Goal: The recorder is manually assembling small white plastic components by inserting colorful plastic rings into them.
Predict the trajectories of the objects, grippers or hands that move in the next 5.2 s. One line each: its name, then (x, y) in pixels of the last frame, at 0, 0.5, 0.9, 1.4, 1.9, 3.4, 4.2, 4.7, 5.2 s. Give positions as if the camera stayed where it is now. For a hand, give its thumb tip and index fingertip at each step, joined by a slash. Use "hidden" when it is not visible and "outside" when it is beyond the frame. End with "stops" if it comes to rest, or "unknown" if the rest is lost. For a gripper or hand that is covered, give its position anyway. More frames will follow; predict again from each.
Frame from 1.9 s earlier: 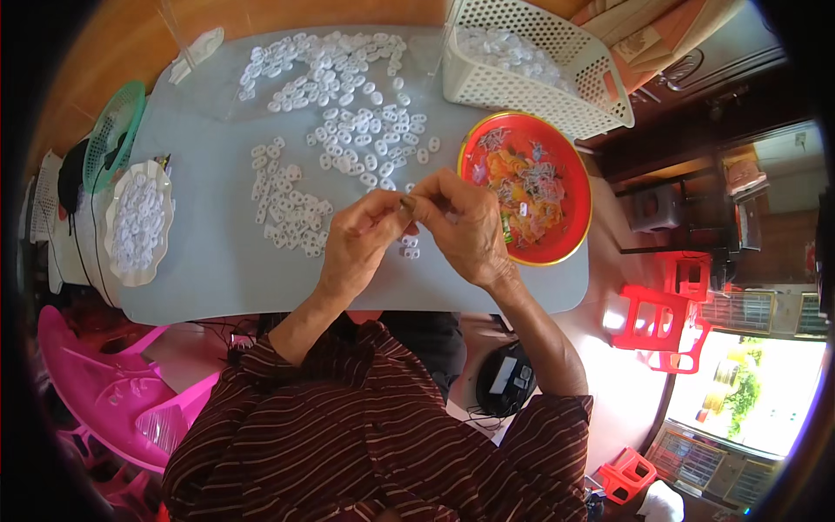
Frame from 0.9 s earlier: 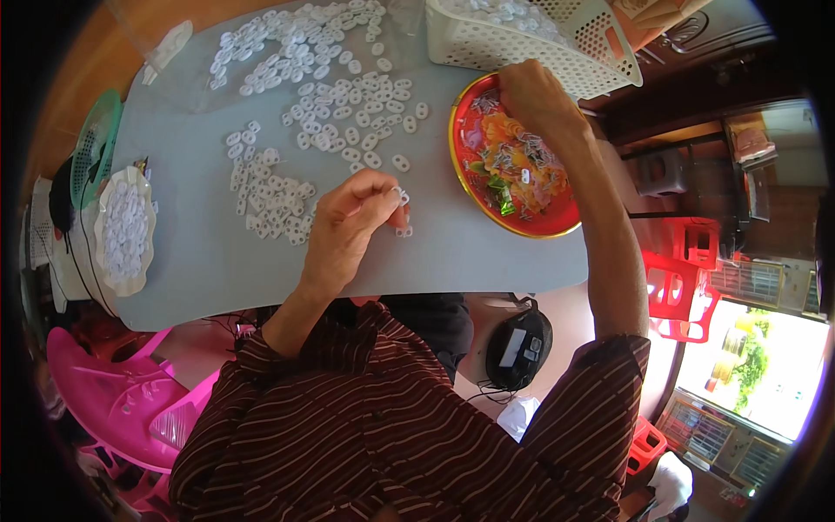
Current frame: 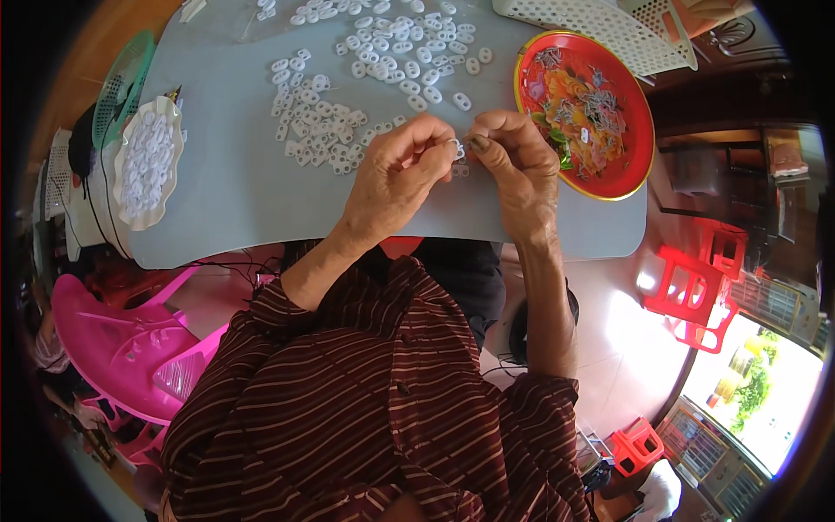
left hand: (452, 148)/(451, 152) (456, 146)/(453, 151) (456, 148)/(451, 154) (456, 150)/(452, 159) (455, 151)/(451, 159) (455, 157)/(450, 165) (462, 152)/(456, 161) (455, 107)/(467, 95) (451, 103)/(457, 92)

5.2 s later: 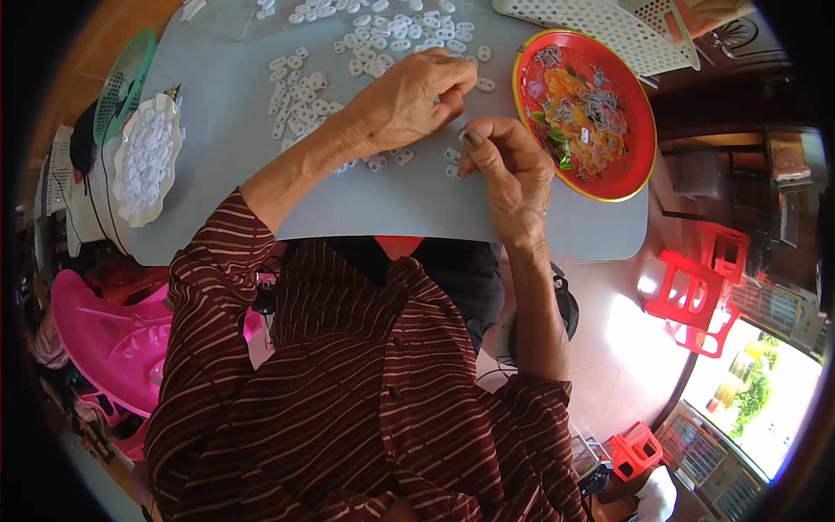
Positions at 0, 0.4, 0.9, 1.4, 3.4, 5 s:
white oval plastic cap: (485, 84) (481, 91) (474, 102) (466, 108) (470, 136) hidden
left hand: (447, 102)/(453, 91) (481, 88)/(480, 79) (467, 98)/(456, 112) (454, 105)/(442, 121) (464, 124)/(447, 138) (410, 77)/(422, 85)
right hand: (467, 140)/(467, 136) (460, 143)/(461, 140) (484, 130)/(475, 128) (473, 137)/(478, 120) (462, 144)/(473, 129) (440, 73)/(432, 77)

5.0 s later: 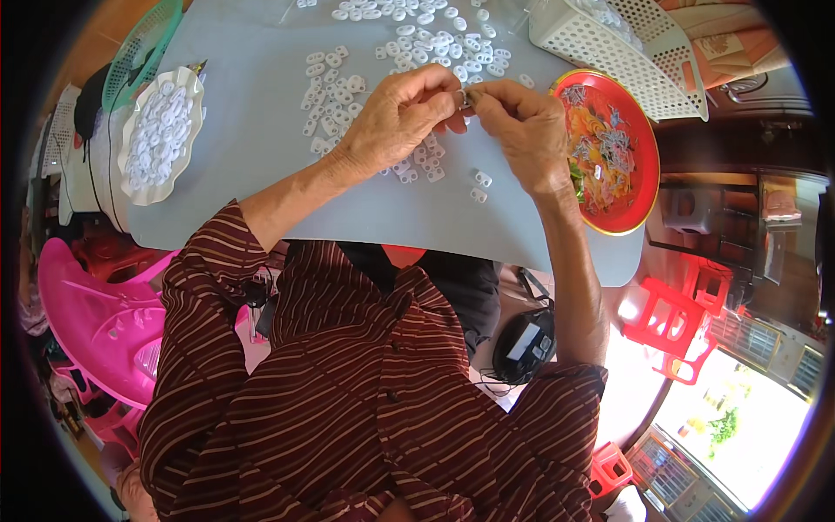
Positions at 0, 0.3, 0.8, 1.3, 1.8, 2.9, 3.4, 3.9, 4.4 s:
white plastic base piece: (465, 99) (466, 108) (467, 111) (468, 114) (468, 117) (470, 138) (473, 140) (473, 128) (478, 131)
left hand: (454, 96)/(461, 105) (458, 107)/(465, 119) (462, 96)/(472, 120) (453, 89)/(469, 113) (458, 108)/(462, 117) (464, 133)/(468, 144) (468, 136)/(469, 148) (468, 124)/(472, 136) (469, 130)/(474, 139)
right hand: (480, 97)/(471, 99) (478, 106)/(473, 106) (487, 106)/(483, 95) (477, 111)/(474, 94) (485, 121)/(482, 108) (605, 107)/(601, 98) (585, 87)/(580, 85) (593, 109)/(598, 103) (491, 146)/(484, 142)

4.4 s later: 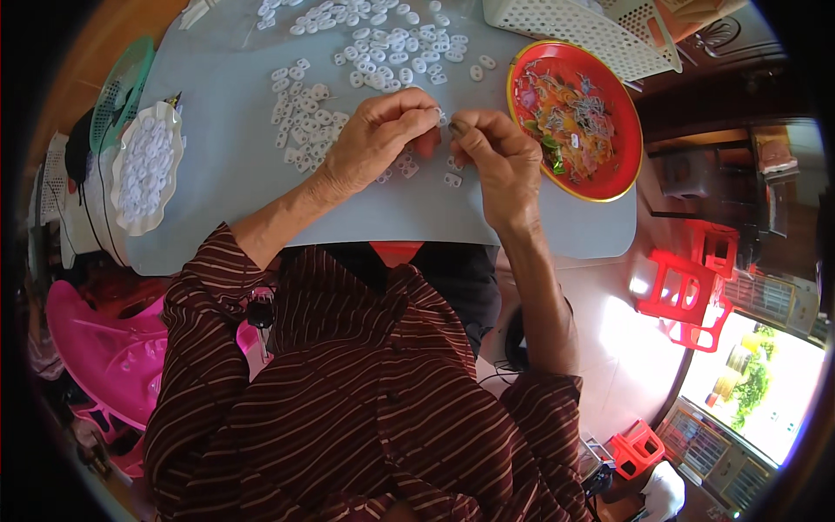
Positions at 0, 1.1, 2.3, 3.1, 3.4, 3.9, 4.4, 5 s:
white plastic base piece: (441, 117) (444, 129) (444, 123) (446, 118) (450, 117) (460, 116) (460, 113) (452, 120)
white oval plastic cap: (476, 72) (476, 72) (476, 72) hidden hidden hidden hidden (443, 101)
left hand: (431, 117)/(439, 126) (439, 132)/(438, 135) (436, 123)/(441, 129) (472, 74)/(468, 68) (449, 89)/(451, 82) (440, 78)/(440, 74) (442, 86)/(452, 78) (443, 95)/(444, 92)
right hand: (456, 130)/(449, 127) (461, 121)/(466, 105) (451, 106)/(449, 120) (456, 112)/(450, 115) (461, 111)/(453, 112) (470, 110)/(460, 111) (470, 108)/(461, 111) (460, 113)/(455, 107)

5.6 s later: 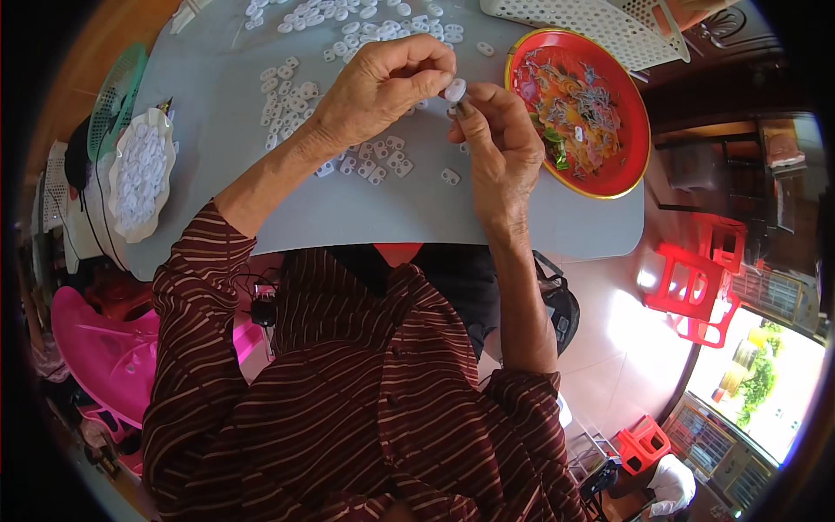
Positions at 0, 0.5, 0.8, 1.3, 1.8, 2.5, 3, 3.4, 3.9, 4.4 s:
white oval plastic cap: (454, 90) (456, 93) (457, 90) (445, 94) (457, 78) (462, 84) (456, 96) (454, 98) (450, 101) (444, 110)
left hand: (446, 80)/(450, 79) (451, 101)/(459, 87) (454, 92)/(462, 85) (438, 98)/(418, 109) (443, 78)/(454, 83) (448, 81)/(455, 97) (448, 93)/(438, 108) (437, 97)/(417, 101) (438, 101)/(423, 97) (432, 100)/(408, 103)
right hand: (465, 105)/(469, 90) (472, 108)/(468, 94) (462, 108)/(462, 93) (445, 122)/(455, 103) (469, 104)/(466, 94) (464, 107)/(462, 101) (460, 114)/(473, 92) (456, 115)/(468, 93) (447, 119)/(461, 93) (424, 129)/(449, 102)

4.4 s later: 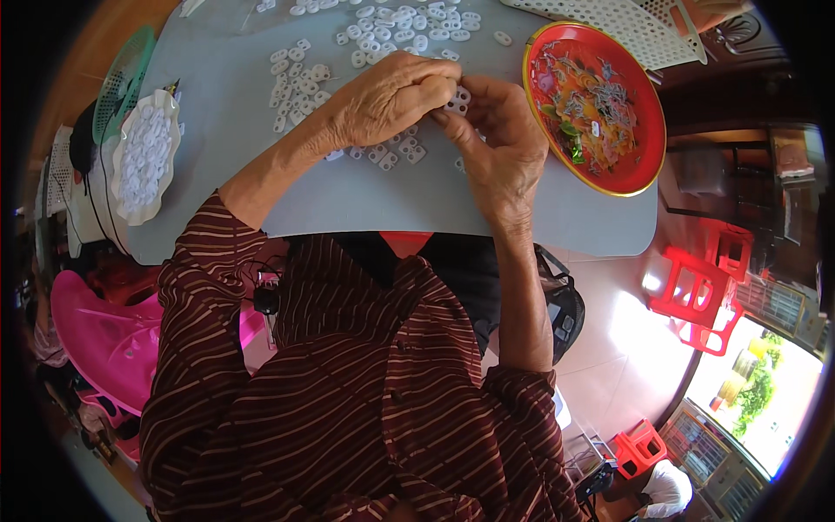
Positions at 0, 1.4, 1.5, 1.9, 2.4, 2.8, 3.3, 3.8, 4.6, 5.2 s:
white oval plastic cap: (502, 38) (502, 38) (502, 38) (502, 38) (502, 38) (502, 38) (502, 38) (478, 85) hidden hidden
white plastic base piece: hidden hidden hidden hidden hidden hidden hidden hidden (425, 56) (425, 75)
left hand: (448, 86)/(423, 88) (462, 89)/(441, 97) (459, 92)/(442, 99) (457, 86)/(441, 92) (454, 99)/(434, 109) (466, 88)/(447, 108) (429, 72)/(420, 103) (396, 37)/(399, 73) (410, 48)/(419, 59) (421, 74)/(425, 84)
right hand: (439, 115)/(466, 89) (460, 110)/(478, 85) (455, 116)/(472, 89) (444, 116)/(468, 94) (446, 125)/(464, 108) (464, 115)/(477, 99) outside (481, 65)/(485, 68) (441, 57)/(438, 55) (481, 53)/(482, 56)

